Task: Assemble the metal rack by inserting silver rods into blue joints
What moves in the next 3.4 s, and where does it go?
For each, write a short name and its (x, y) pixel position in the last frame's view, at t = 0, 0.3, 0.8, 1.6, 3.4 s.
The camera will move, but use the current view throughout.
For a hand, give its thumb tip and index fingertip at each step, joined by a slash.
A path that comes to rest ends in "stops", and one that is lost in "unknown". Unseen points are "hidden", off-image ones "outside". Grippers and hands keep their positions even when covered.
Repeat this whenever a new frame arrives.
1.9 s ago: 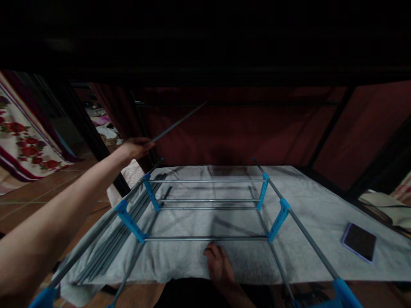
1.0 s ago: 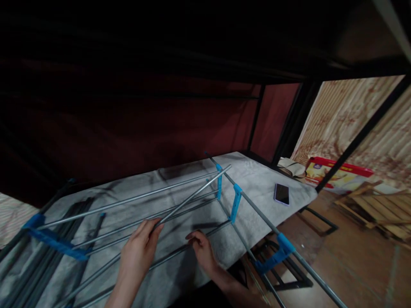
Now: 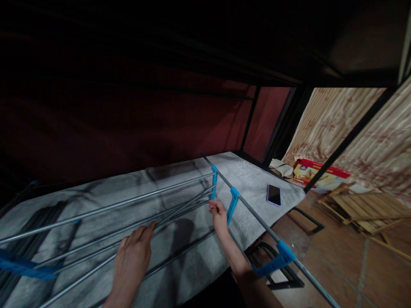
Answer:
silver metal rod: (156, 226) (156, 224) (152, 221) (149, 217) (140, 217)
left hand: (148, 236)/(156, 225) (147, 235)/(155, 222) (140, 235)/(152, 219) (142, 224)/(154, 213) (146, 217)/(157, 208)
right hand: (213, 209)/(210, 203) (216, 201)/(217, 192) (217, 193)/(218, 184) (216, 192)/(216, 182) (120, 231)/(100, 233)

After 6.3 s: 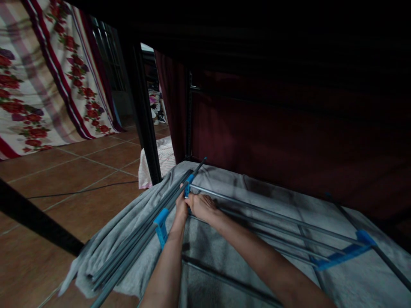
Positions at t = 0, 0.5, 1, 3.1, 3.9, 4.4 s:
silver metal rod: (247, 219) (249, 219) hidden (261, 226) (256, 222) (256, 221)
metal rack with blue joints: hidden hidden (264, 263) (247, 265) stops

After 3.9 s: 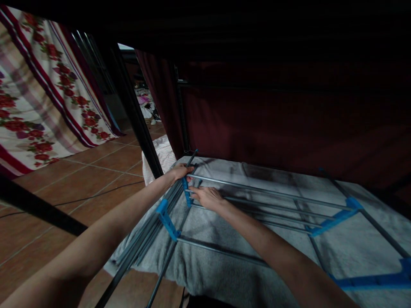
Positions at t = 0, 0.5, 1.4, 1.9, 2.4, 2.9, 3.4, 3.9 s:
left hand: (196, 169)/(193, 171) (197, 168)/(193, 171) (198, 167)/(192, 171) (197, 166)/(192, 172) (196, 162)/(193, 170) (191, 162)/(193, 170) (196, 161)/(194, 170) (195, 161)/(195, 170)
right hand: (195, 196)/(190, 190) (188, 193)/(188, 185) (189, 191)/(189, 190) (189, 193)/(191, 193) (188, 195)/(189, 188) (209, 182)/(211, 182) stops

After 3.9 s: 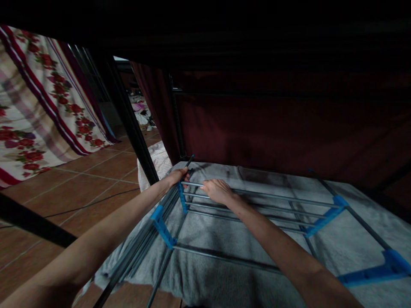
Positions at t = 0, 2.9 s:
metal rack with blue joints: (238, 241) (251, 238)
left hand: (190, 167)/(190, 176) (242, 185)/(240, 180)
right hand: (202, 187)/(205, 189) (250, 172)/(246, 165)

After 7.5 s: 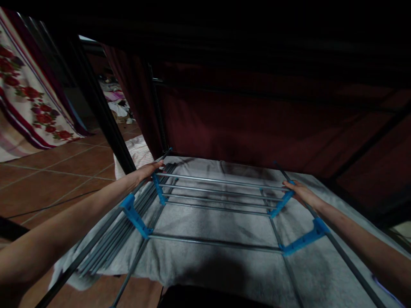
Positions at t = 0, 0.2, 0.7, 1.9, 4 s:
left hand: (165, 161)/(165, 168) (158, 156)/(162, 167) (162, 163)/(160, 162) (204, 181)/(205, 179) (164, 167)/(163, 169)
right hand: (282, 183)/(284, 184) (287, 181)/(284, 183) (289, 179)/(285, 182) (290, 178)/(285, 182) (280, 189)/(282, 185)

